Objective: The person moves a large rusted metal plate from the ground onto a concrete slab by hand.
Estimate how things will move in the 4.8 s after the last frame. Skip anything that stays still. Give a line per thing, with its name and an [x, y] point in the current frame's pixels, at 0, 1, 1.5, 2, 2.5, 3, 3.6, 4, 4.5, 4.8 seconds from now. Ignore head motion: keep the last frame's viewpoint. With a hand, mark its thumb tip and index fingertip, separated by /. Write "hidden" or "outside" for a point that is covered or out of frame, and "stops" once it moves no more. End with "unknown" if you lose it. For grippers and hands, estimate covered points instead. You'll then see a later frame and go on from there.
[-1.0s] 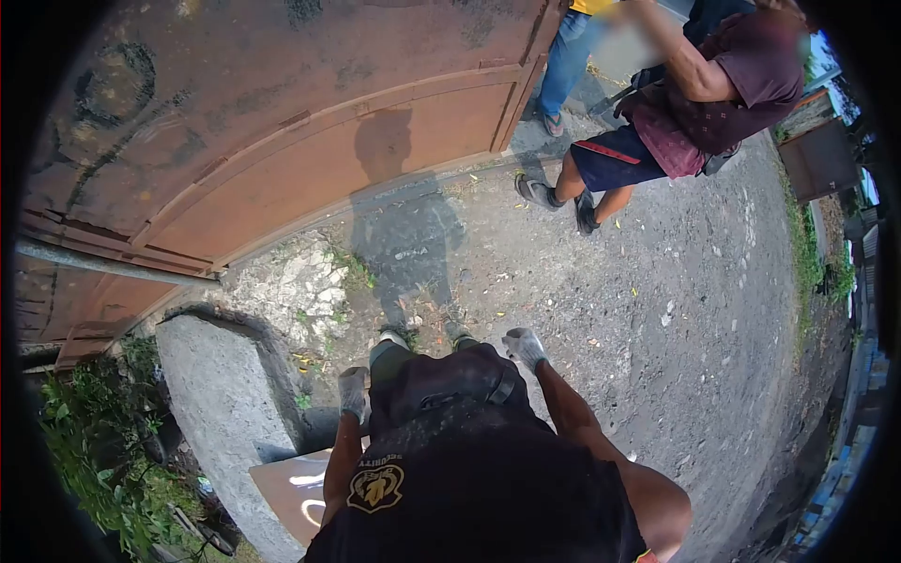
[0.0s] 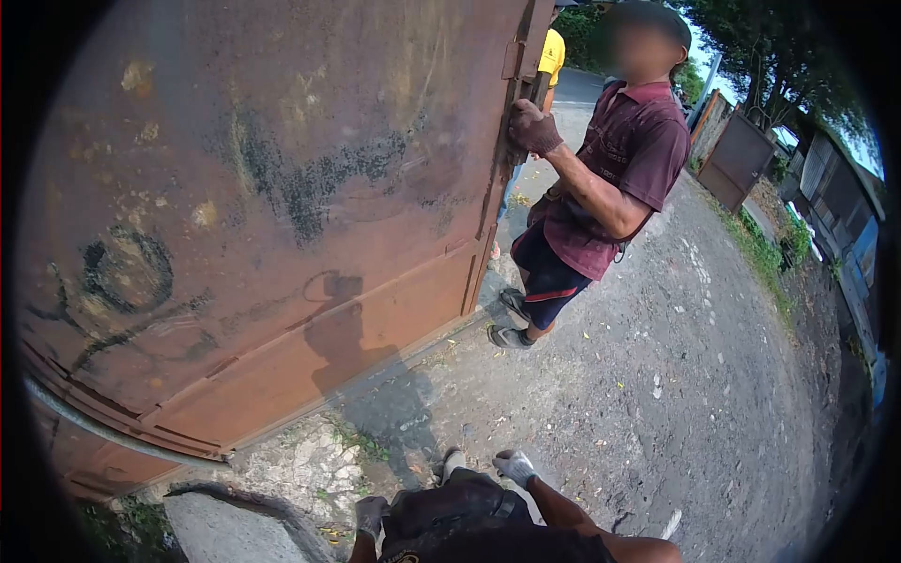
left hand: [382, 499]/[385, 502] [369, 527]/[372, 526] [382, 531]/[386, 530] [377, 527]/[382, 528] [378, 529]/[385, 531] [384, 529]/[390, 530] [389, 526]/[393, 527] [388, 528]/[392, 528] [389, 531]/[395, 533] [391, 533]/[397, 534]

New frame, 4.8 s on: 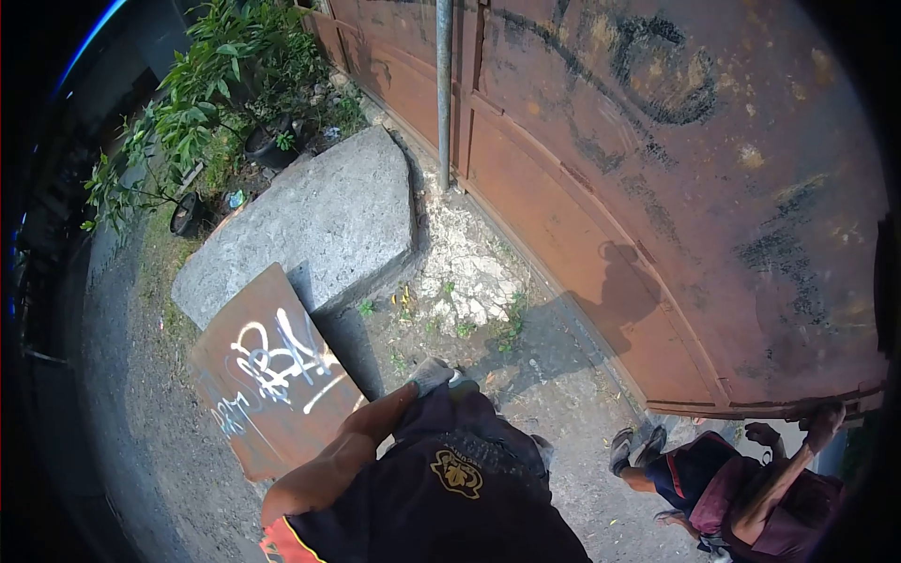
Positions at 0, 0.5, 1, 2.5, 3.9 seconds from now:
left hand: [451, 373]/[447, 378] [455, 372]/[448, 381] [456, 372]/[451, 377] [468, 359]/[463, 363] [457, 350]/[451, 357]
right hand: [529, 436]/[527, 436] [529, 437]/[529, 436] [529, 435]/[526, 436] [513, 450]/[512, 451] [522, 431]/[519, 433]

